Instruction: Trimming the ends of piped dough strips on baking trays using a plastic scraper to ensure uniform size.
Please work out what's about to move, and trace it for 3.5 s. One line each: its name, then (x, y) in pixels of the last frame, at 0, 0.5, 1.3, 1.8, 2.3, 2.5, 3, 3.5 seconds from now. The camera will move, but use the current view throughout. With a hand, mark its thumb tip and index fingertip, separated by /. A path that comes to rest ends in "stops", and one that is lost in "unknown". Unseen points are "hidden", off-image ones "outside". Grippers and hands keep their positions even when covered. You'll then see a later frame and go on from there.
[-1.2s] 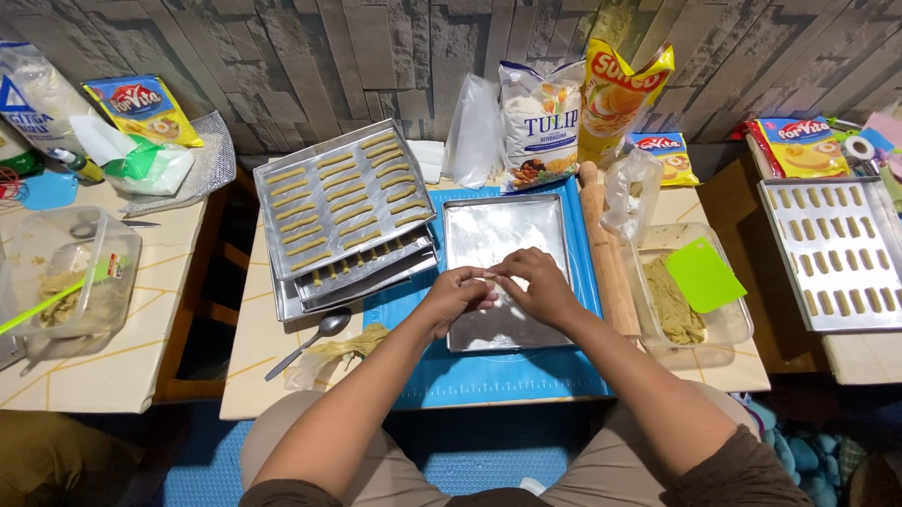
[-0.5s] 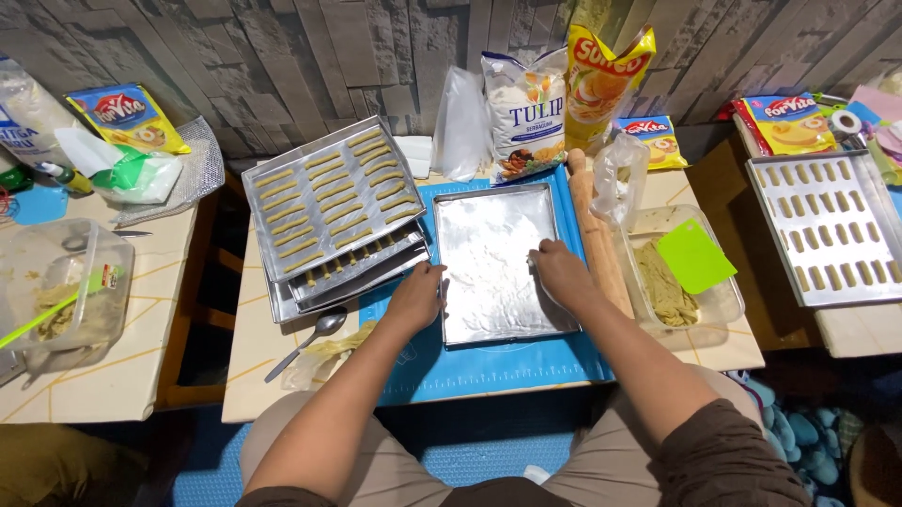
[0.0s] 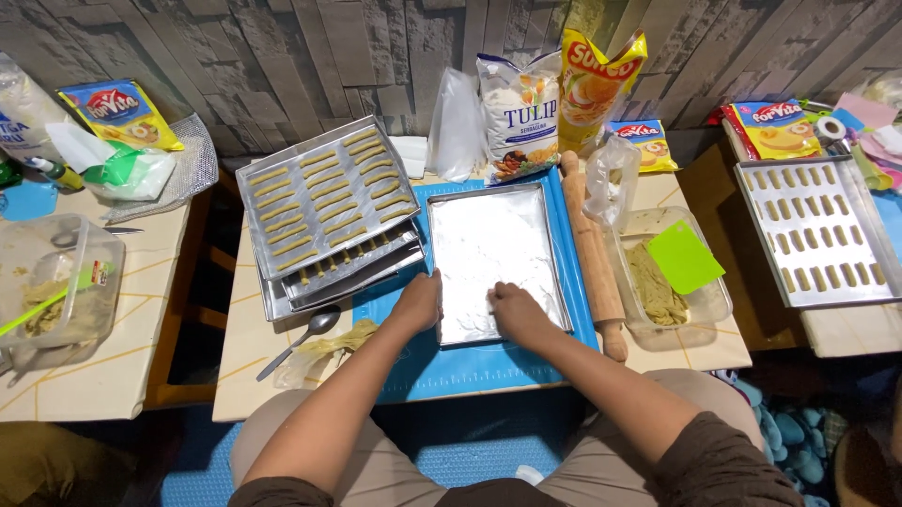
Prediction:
small crumpled white wiping wad: (492, 297) (463, 316) (486, 282) (463, 333) (525, 252) (496, 256) (458, 324) (501, 322)
right hand: (493, 311)/(496, 306) (466, 325)/(464, 324) (492, 295)/(489, 290) (469, 335)/(468, 341) (532, 257)/(532, 255) (503, 274)/(499, 265) (464, 330)/(461, 331) (509, 330)/(507, 333)

